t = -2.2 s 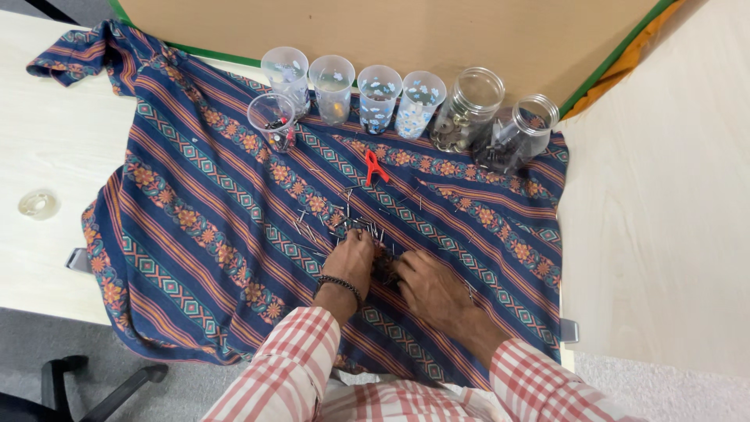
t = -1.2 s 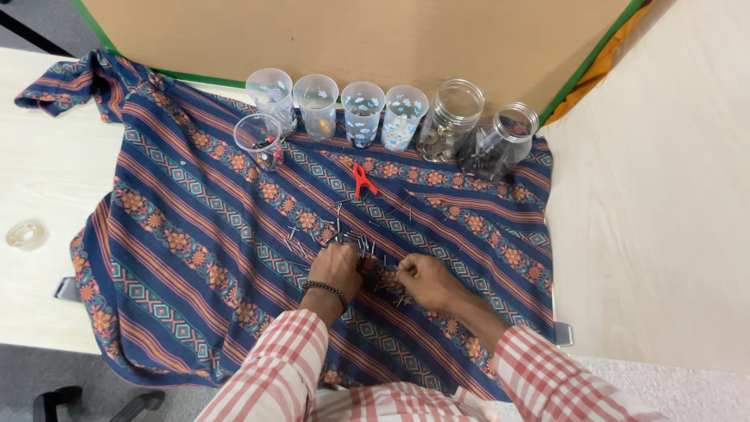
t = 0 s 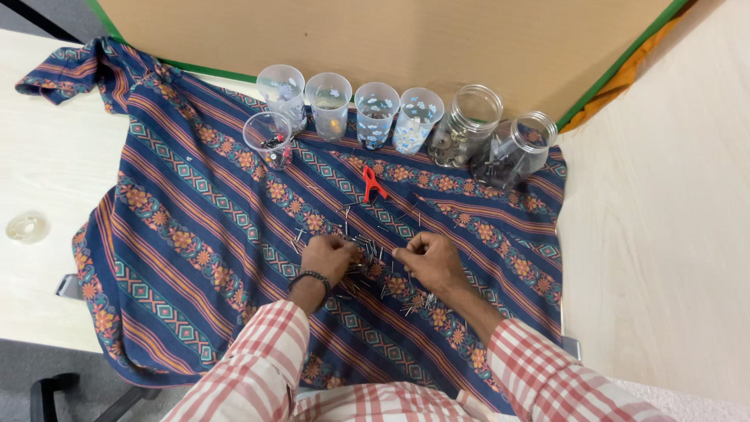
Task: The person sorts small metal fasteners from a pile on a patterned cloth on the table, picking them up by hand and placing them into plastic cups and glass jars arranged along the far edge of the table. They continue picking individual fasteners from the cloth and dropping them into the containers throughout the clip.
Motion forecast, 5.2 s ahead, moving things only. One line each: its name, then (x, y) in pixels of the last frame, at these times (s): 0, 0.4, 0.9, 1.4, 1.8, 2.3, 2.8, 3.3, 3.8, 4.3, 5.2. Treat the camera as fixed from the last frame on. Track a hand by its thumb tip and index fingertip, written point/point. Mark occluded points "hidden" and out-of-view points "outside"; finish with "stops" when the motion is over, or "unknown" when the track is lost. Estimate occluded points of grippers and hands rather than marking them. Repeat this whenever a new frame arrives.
handful of small metal nails: (418, 249) (416, 257) (418, 259) (419, 262) (420, 264) (418, 268) hidden hidden hidden (410, 276) (409, 281)
left hand: (351, 248)/(351, 252) (367, 275)/(354, 261) (377, 271)/(360, 261) (375, 266)/(359, 258) (350, 245)/(350, 249) (370, 255)/(360, 256) (372, 265)/(362, 258) (362, 265)/(362, 262) (373, 266)/(358, 255) (374, 268)/(357, 261) (366, 241)/(365, 243)
right hand: (398, 252)/(406, 258) (401, 262)/(401, 265) (390, 271)/(397, 278) (391, 273)/(401, 268) (417, 254)/(417, 260) (407, 277)/(412, 278) (401, 287)/(413, 290) (404, 280)/(412, 281) (399, 287)/(413, 283) (400, 280)/(412, 286) (400, 294)/(402, 286)

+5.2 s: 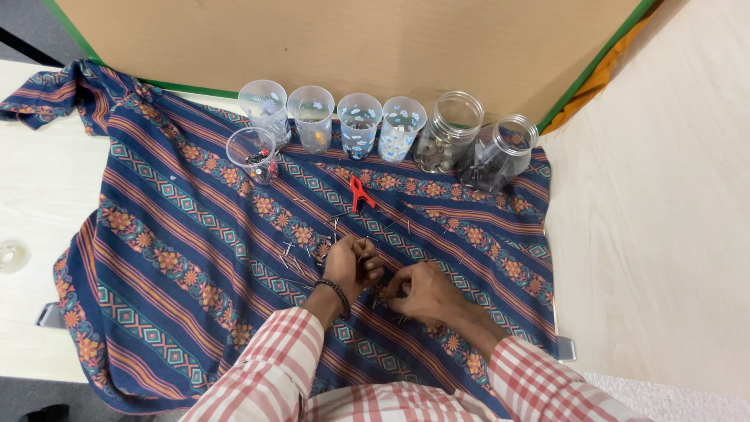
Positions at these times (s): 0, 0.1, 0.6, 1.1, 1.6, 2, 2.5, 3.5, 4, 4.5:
handful of small metal nails: (403, 290) hidden hidden hidden hidden (436, 300) (434, 300) (431, 301) (416, 282) (418, 279)
small bunch of metal nails: (362, 263) (362, 262) hidden hidden hidden hidden hidden hidden hidden (353, 278)
left hand: (358, 251)/(358, 253) (358, 250)/(360, 251) (383, 265)/(377, 267) (384, 297)/(383, 293) (377, 298)/(376, 296) (379, 308)/(367, 300) (375, 296)/(366, 289) (377, 302)/(375, 296) (384, 301)/(367, 298) (351, 263)/(351, 275)
right hand: (394, 303)/(396, 295) (398, 313)/(397, 298) (408, 310)/(408, 303) (413, 319)/(413, 308) (413, 324)/(418, 314) (426, 283)/(427, 296) (409, 323)/(408, 315) (423, 285)/(423, 299) (398, 291)/(403, 294) (401, 281)/(400, 283)

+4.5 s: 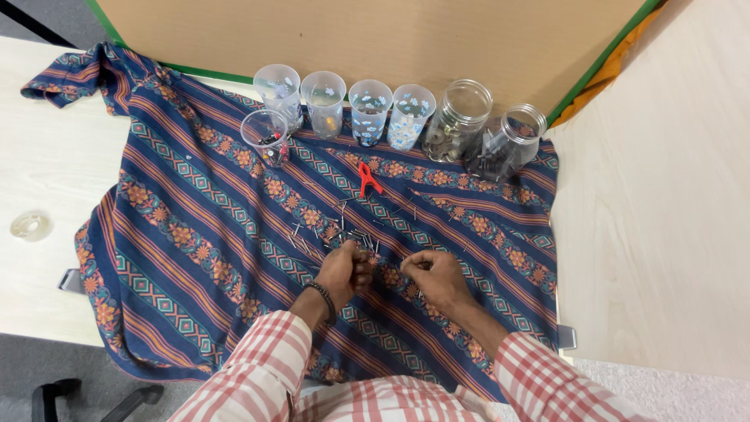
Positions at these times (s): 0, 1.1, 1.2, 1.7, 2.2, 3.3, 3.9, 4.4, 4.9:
handful of small metal nails: (422, 265) (423, 266) (426, 264) (416, 263) hidden (414, 237) (410, 214) (396, 199) (392, 193)
small bunch of metal nails: (357, 263) (354, 255) hidden hidden hidden (407, 227) (402, 196) hidden hidden
left hand: (356, 248)/(356, 260) (356, 245)/(361, 254) (354, 243)/(360, 254) (398, 276)/(392, 275) (402, 278)/(392, 272) (403, 203)/(409, 217) (399, 184)/(411, 184) (383, 162)/(384, 122) (374, 145)/(371, 117)
right hand: (404, 267)/(404, 269) (407, 266)/(411, 270) (412, 266)/(413, 269) (403, 266)/(410, 261) (411, 267)/(415, 264) (415, 217)/(411, 225) (407, 201)/(404, 198) (394, 180)/(381, 177) (387, 171)/(383, 169)

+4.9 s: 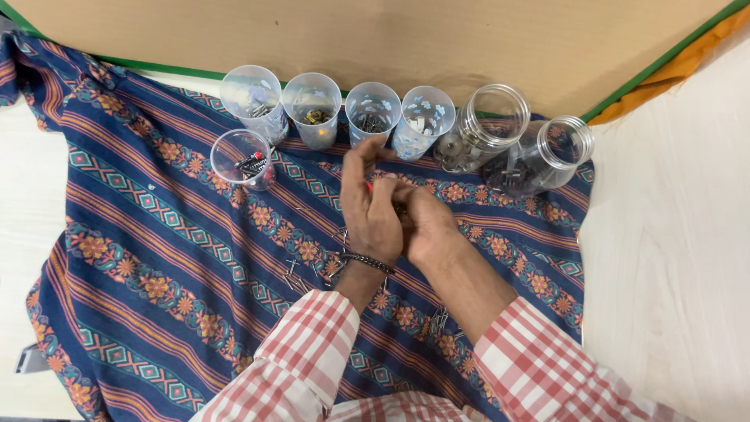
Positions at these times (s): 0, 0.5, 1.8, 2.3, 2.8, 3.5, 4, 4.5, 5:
handful of small metal nails: (402, 212) (386, 138) hidden hidden hidden hidden hidden hidden hidden
few thin metal nails: hidden hidden hidden hidden hidden (478, 331) (476, 329) (499, 309) (496, 308)
left hand: (388, 178)/(382, 139) (346, 179)/(347, 171) (372, 191)/(375, 184) (430, 269)/(425, 268) (452, 343)/(436, 312) (434, 312)/(435, 307) (434, 310)/(429, 301) (433, 306)/(421, 298) (428, 299)/(431, 311)
right hand: (395, 185)/(390, 182) (417, 106)/(382, 115) (442, 99)/(382, 109) (461, 225)/(437, 228) (485, 324)/(470, 315) (480, 339)/(474, 329) (485, 330)/(481, 324) (489, 309)/(489, 305) (484, 310)/(487, 306)

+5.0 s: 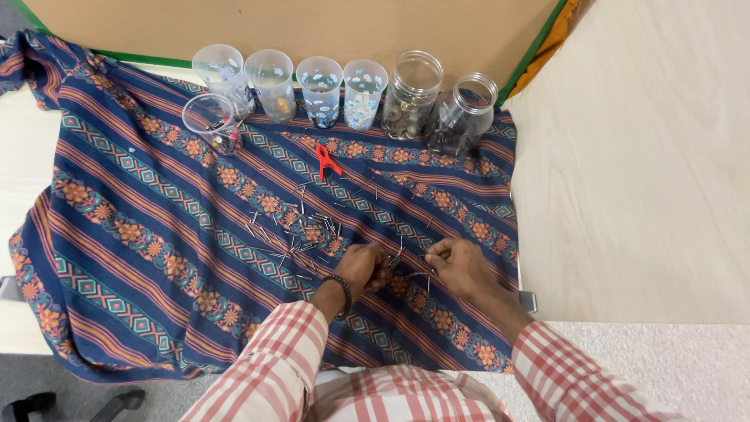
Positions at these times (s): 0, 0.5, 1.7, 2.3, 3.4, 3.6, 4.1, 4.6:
few thin metal nails: (438, 256) (433, 253) (399, 260) hidden hidden hidden hidden (417, 257)
left hand: (379, 253)/(381, 262) (385, 248)/(388, 268) (383, 261)/(378, 261) (374, 273)/(372, 258) (390, 269)/(376, 272) (389, 268)/(378, 273) (389, 263)/(376, 272) (379, 248)/(380, 266)
right hand: (427, 257)/(432, 257) (421, 254)/(425, 257) (403, 269)/(392, 260) (405, 279)/(402, 263) (403, 280)/(406, 264) (401, 286)/(408, 262) (400, 286)/(408, 266) (403, 264)/(414, 262)

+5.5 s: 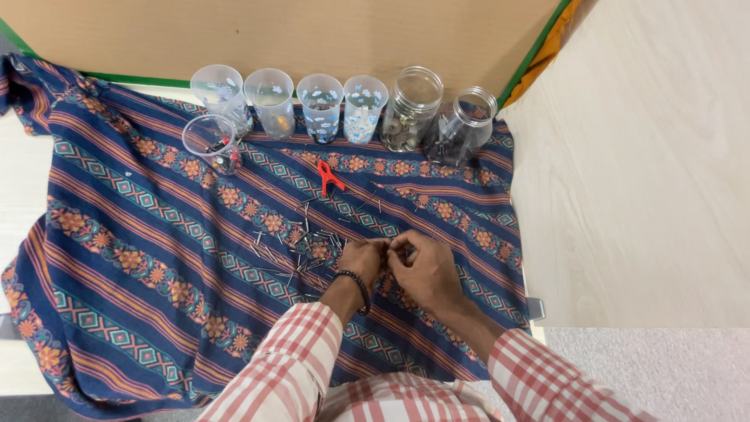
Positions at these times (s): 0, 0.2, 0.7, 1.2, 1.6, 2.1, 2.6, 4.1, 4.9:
few thin metal nails: (405, 252) (431, 251) (449, 278) (445, 279) (444, 285) (445, 286) hidden hidden (425, 267)
few thin metal nails: (382, 247) (385, 249) (398, 273) hidden hidden hidden hidden (392, 273) (385, 262)
left hand: (380, 241)/(394, 242) (387, 245)/(389, 254) (402, 282)/(396, 272) (406, 288)/(402, 277) (397, 275)/(395, 271) (394, 275)/(390, 265) (396, 279)/(394, 271) (388, 260)/(396, 263) (372, 250)/(384, 251)
right hand: (391, 255)/(394, 249) (414, 250)/(417, 248) (453, 286)/(434, 284) (446, 285)/(439, 277) (446, 287)/(448, 283) (447, 291)/(454, 287) (442, 292)/(451, 282) (429, 303)/(431, 299) (417, 271)/(413, 262)

